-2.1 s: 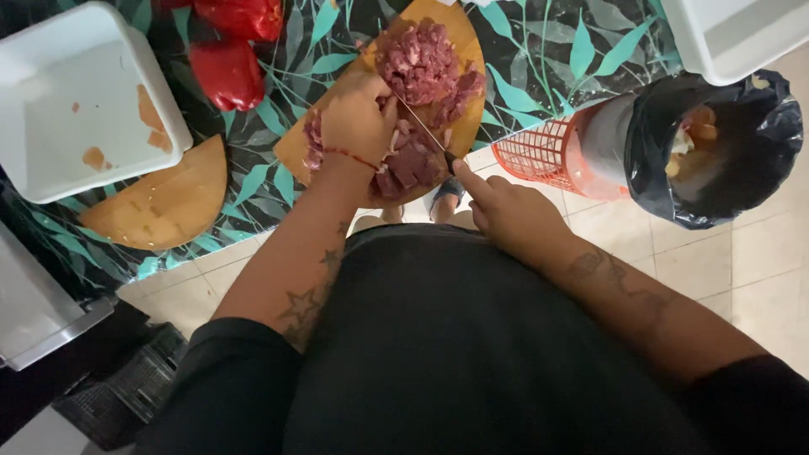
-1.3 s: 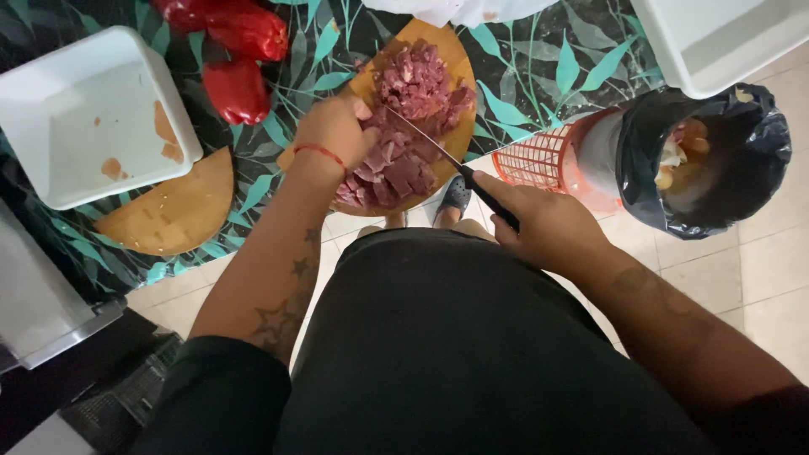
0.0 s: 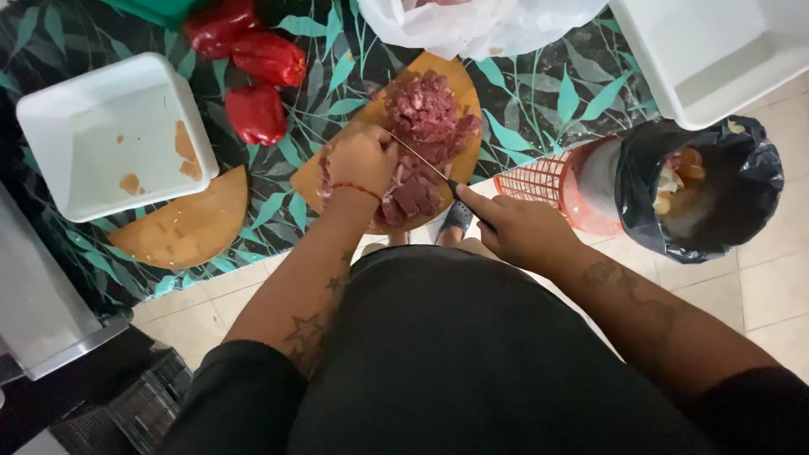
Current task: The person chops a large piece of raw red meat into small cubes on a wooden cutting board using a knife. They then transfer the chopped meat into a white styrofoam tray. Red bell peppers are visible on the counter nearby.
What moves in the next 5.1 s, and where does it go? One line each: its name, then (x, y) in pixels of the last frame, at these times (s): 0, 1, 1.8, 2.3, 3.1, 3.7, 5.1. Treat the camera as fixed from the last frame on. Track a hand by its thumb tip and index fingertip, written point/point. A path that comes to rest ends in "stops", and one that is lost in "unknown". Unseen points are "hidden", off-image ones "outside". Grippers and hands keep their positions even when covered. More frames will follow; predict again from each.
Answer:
black-handled kitchen knife: (444, 178) (484, 187) (500, 198) (501, 201) (526, 230) (576, 191) (655, 138)
pile of diced red meat: (422, 107) (422, 107) (422, 107) (422, 107) (422, 107) (449, 134) (444, 113)
left hand: (397, 146)/(387, 143) (387, 98)/(379, 94) (399, 113)/(405, 107) (441, 145)/(452, 149) (458, 146)/(482, 136) (453, 184)/(460, 99) (480, 127)/(467, 93)
right hand: (483, 225)/(458, 183) (524, 243)/(506, 194) (533, 244)/(533, 212) (532, 251)/(529, 214) (562, 280)/(555, 254) (625, 222)/(600, 202) (689, 172)/(704, 136)

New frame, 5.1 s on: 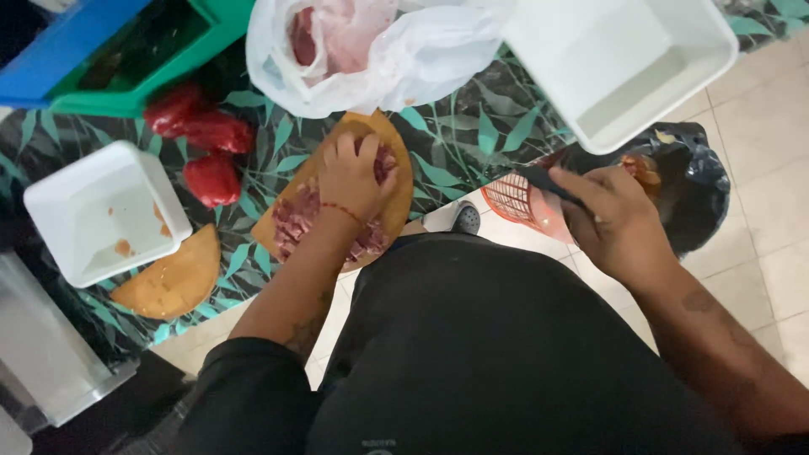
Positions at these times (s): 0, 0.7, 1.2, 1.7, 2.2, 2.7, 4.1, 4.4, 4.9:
black-handled kitchen knife: (528, 174) (706, 82) (696, 168) (574, 60) (618, 72) (634, 87) (685, 191) (678, 192) (656, 191)
large white rectangular tray: (619, 57) (602, 68) (567, 152) (501, 116) (502, 108) (521, 116) stops
pile of diced red meat: (369, 158) (331, 136) (331, 134) (410, 102) (453, 121) stops
left hand: (394, 171)/(376, 143) (357, 144)/(352, 139) (355, 141)/(351, 135) (440, 124)/(435, 100) (366, 190)/(355, 139) (375, 172)/(391, 142) (410, 151)/(410, 142) (456, 147)/(467, 116) (342, 179)/(337, 169)
right hand: (568, 202)/(563, 172) (642, 125)/(665, 115) (663, 196)/(676, 186) (600, 114)/(608, 108) (610, 125)/(636, 107) (616, 150)/(626, 152) (633, 252)/(642, 245) (630, 253)/(639, 246) (619, 259)/(629, 253)

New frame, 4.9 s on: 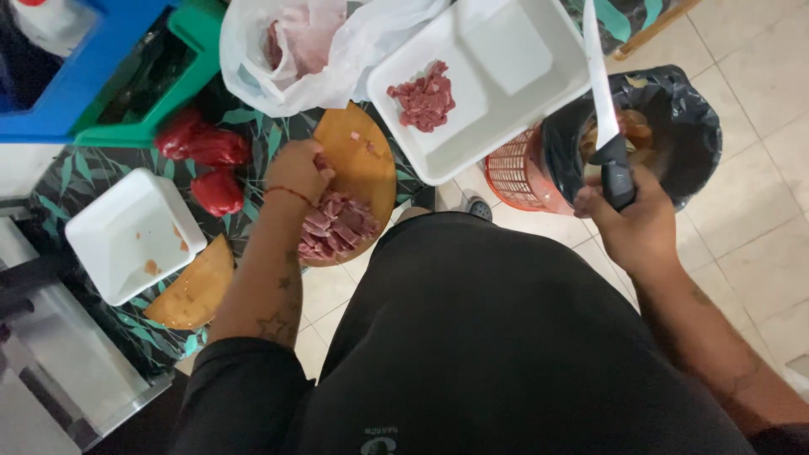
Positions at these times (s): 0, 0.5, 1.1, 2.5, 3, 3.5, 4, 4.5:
black-handled kitchen knife: (605, 114) (569, 117) (587, 122) (443, 126) (505, 129) (432, 148) (457, 163) (522, 121)
left hand: (326, 169)/(320, 161) (356, 148)/(353, 130) (364, 142)/(362, 141) (318, 195)/(317, 186) (382, 111)/(378, 97) (273, 168)/(273, 159) (314, 167)/(311, 166) (401, 102)/(402, 102)
right hand: (585, 188)/(594, 181) (562, 189)/(572, 183) (571, 194)/(582, 189) (461, 175)/(469, 157) (496, 196)/(503, 194) (429, 204)/(435, 212) (448, 224)/(460, 226) (518, 186)/(523, 188)

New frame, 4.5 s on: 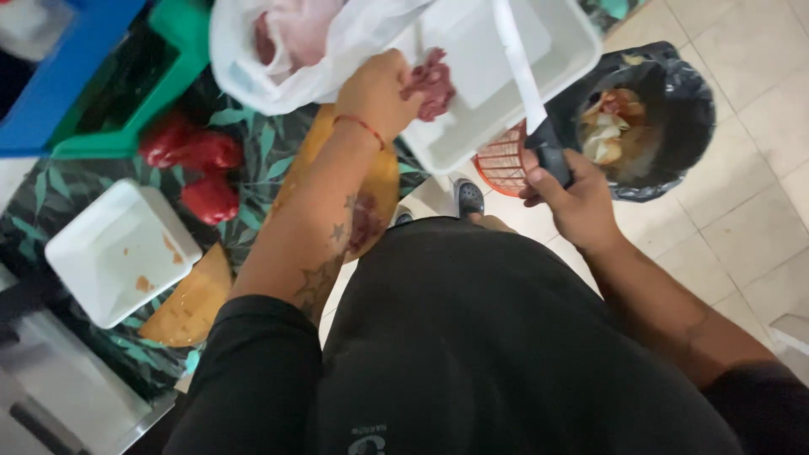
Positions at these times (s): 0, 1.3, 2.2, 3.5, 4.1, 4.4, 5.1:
black-handled kitchen knife: (532, 104) (523, 75) (501, 68) (432, 173) (390, 176) (385, 172) (364, 165)
large white rectangular tray: (490, 70) (489, 50) (472, 32) (429, 71) stops
bunch of raw red meat strips: (364, 221) (364, 221) (352, 213) (350, 147) (358, 158) stops
left hand: (404, 92)/(405, 91) (409, 100)/(404, 67) (326, 236)/(329, 200) (351, 174)/(316, 151) (359, 165)/(336, 145) (365, 162)/(344, 143) (360, 160)/(344, 141)
right hand: (532, 170)/(536, 172) (553, 128)/(556, 126) (508, 113)/(500, 90) (429, 219)/(440, 199) (409, 215)/(397, 168) (411, 210)/(394, 174) (388, 205)/(374, 171)

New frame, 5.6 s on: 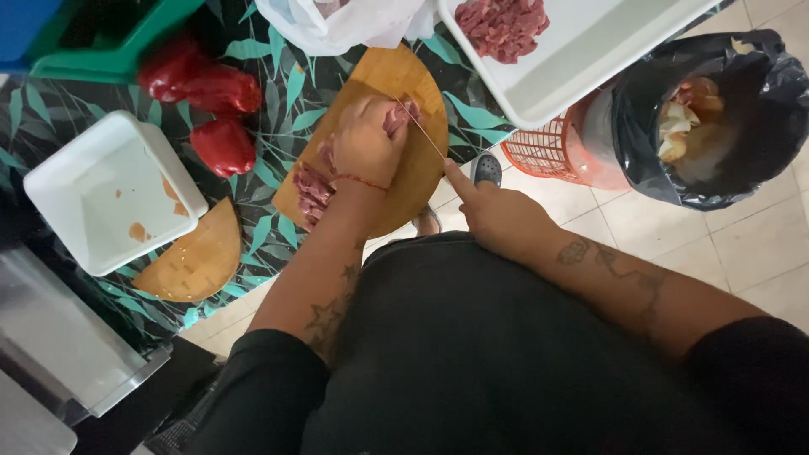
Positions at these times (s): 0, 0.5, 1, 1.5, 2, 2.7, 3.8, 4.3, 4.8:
black-handled kitchen knife: (442, 157) (444, 157) (425, 162) (406, 138) (427, 157) (424, 157) (390, 153) (388, 147) (410, 164)
left hand: (404, 118)/(393, 110) (403, 126)/(384, 105) (405, 141)/(377, 110) (402, 135)/(384, 109) (403, 135)/(381, 111) (394, 133)/(383, 117) (400, 140)/(378, 115) (394, 138)/(377, 115) (391, 137)/(376, 120)
right hand: (464, 206)/(449, 163) (468, 210)/(456, 161) (447, 218)/(435, 170) (429, 192)/(416, 147) (448, 206)/(434, 162) (451, 212)/(432, 165) (416, 206)/(400, 156) (419, 197)/(395, 150) (437, 217)/(420, 166)

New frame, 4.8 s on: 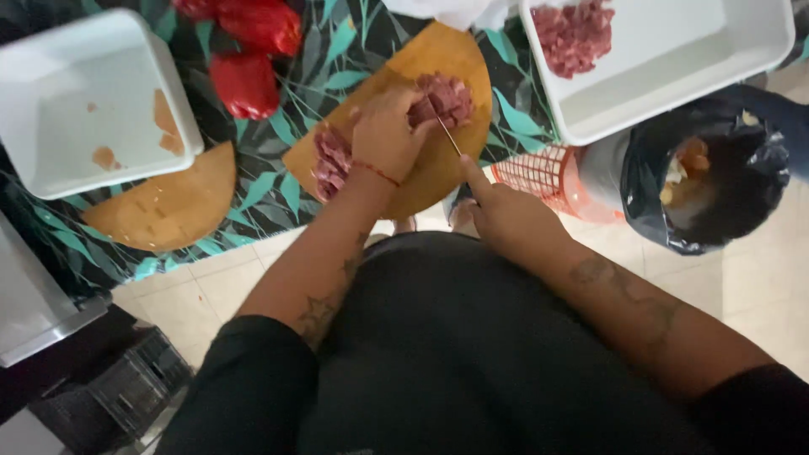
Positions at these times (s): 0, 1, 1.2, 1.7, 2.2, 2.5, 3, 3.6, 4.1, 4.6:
black-handled kitchen knife: (458, 152) (476, 167) (471, 157) (450, 152) (432, 130) (430, 127) (444, 151) (448, 148) (465, 165) (467, 163)
left hand: (435, 121)/(424, 100) (431, 118)/(414, 101) (437, 133)/(419, 93) (431, 129)/(409, 99) (419, 129)/(408, 119) (425, 127)/(415, 104) (423, 131)/(412, 119) (422, 138)/(409, 120) (423, 133)/(408, 115) (430, 152)/(397, 101)
right hand: (473, 211)/(465, 156) (495, 229)/(484, 179) (486, 217)/(481, 165) (468, 219)/(459, 164) (451, 185)/(442, 137) (454, 187)/(438, 137) (467, 210)/(450, 154) (467, 204)/(455, 157) (488, 222)/(469, 173) (486, 234)/(479, 177)

